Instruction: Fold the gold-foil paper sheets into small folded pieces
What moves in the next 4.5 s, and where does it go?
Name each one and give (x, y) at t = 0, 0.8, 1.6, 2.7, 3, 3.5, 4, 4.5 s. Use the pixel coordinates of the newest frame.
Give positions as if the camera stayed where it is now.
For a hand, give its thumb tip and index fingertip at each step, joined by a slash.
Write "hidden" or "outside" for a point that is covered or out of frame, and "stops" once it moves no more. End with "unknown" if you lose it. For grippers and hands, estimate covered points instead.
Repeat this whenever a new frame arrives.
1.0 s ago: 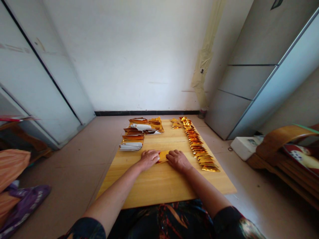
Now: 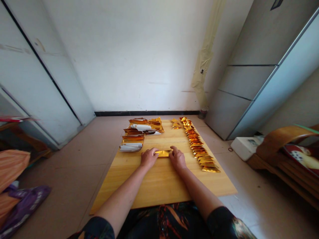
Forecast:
left hand: (157, 153)/(158, 150) (158, 155)/(160, 155) (157, 158)/(160, 156) (157, 158)/(160, 156) (157, 158)/(160, 156) (157, 157)/(159, 155) (159, 159)/(159, 155) (153, 159)/(158, 152)
right hand: (172, 153)/(171, 148) (170, 155)/(170, 156) (167, 155)/(167, 156) (171, 157)/(168, 157) (174, 158)/(170, 157) (168, 154)/(164, 153) (166, 157)/(163, 155) (168, 157)/(164, 151)

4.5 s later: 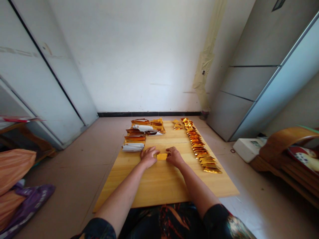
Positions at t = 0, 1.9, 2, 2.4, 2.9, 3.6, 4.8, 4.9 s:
left hand: (155, 159)/(159, 153) (158, 161)/(161, 158) (159, 162)/(161, 158) (159, 156)/(160, 158) (158, 154)/(158, 157) (159, 155)/(158, 157) (164, 160)/(165, 160) (163, 160)/(165, 160)
right hand: (169, 157)/(166, 151) (170, 159)/(169, 161) (170, 158)/(168, 160) (171, 156)/(169, 158) (174, 154)/(173, 152) (175, 154)/(173, 154) (171, 156)/(167, 157) (170, 156)/(167, 157)

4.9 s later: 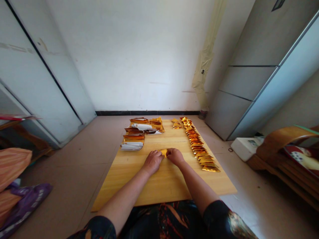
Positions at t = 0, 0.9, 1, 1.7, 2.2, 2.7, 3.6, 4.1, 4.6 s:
left hand: (162, 159)/(164, 159) (157, 160)/(162, 160) (157, 161)/(162, 160) (157, 161)/(162, 160) (158, 160)/(163, 159) (158, 160)/(162, 160) (156, 161)/(163, 158) (154, 161)/(162, 152) (155, 160)/(163, 155)
right hand: (169, 156)/(166, 156) (166, 158)/(168, 154) (168, 158)/(169, 155) (174, 150)/(172, 149) (165, 156)/(165, 153) (166, 156)/(167, 153) (172, 154)/(170, 146) (173, 154)/(170, 152) (172, 155)/(170, 151)

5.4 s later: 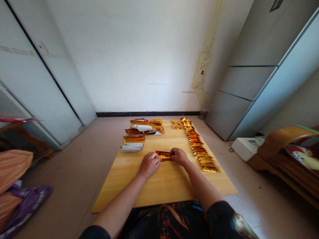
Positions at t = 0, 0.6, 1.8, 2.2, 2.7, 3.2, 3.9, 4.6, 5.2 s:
left hand: (160, 161)/(161, 162) (156, 159)/(156, 158) (152, 163)/(159, 161) (156, 167)/(160, 164) (157, 170)/(161, 162) (159, 167)/(160, 164) (159, 164)/(159, 164) stops
right hand: (171, 157)/(170, 155) (171, 159)/(170, 157) (172, 166)/(171, 165) (173, 161)/(170, 163) (166, 163)/(160, 159) (176, 156)/(170, 155) (168, 155)/(166, 151) (163, 160)/(161, 158) (166, 162)/(165, 159)

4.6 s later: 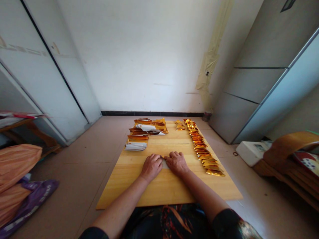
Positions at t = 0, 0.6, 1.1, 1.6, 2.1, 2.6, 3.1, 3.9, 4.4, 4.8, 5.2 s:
left hand: (161, 164)/(163, 163) (162, 164)/(165, 162) (161, 164)/(166, 162) (167, 168)/(165, 166) (168, 166)/(168, 165) (167, 167)/(168, 166) (167, 166)/(168, 166) (165, 168)/(169, 166) stops
right hand: (167, 161)/(164, 158) (169, 163)/(169, 159) (177, 162)/(173, 159) (174, 171)/(172, 164) (174, 165)/(172, 163) (176, 164)/(173, 165) (173, 162)/(173, 162) (174, 160)/(173, 161) (175, 163)/(173, 163) (174, 161)/(173, 162) (174, 160)/(173, 161)

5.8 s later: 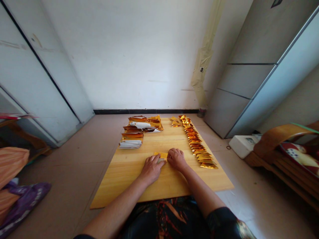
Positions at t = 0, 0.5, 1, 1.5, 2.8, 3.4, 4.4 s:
left hand: (160, 166)/(166, 162) (160, 166)/(166, 162) (160, 166)/(165, 162) (160, 166)/(166, 162) (159, 167)/(163, 165) (162, 162)/(162, 161) (157, 162)/(159, 158)
right hand: (170, 156)/(168, 158) (172, 157)/(169, 158) (169, 158)/(169, 157) (169, 156)/(164, 155) (169, 161)/(165, 158) (167, 160)/(165, 163) (162, 165)/(160, 165)

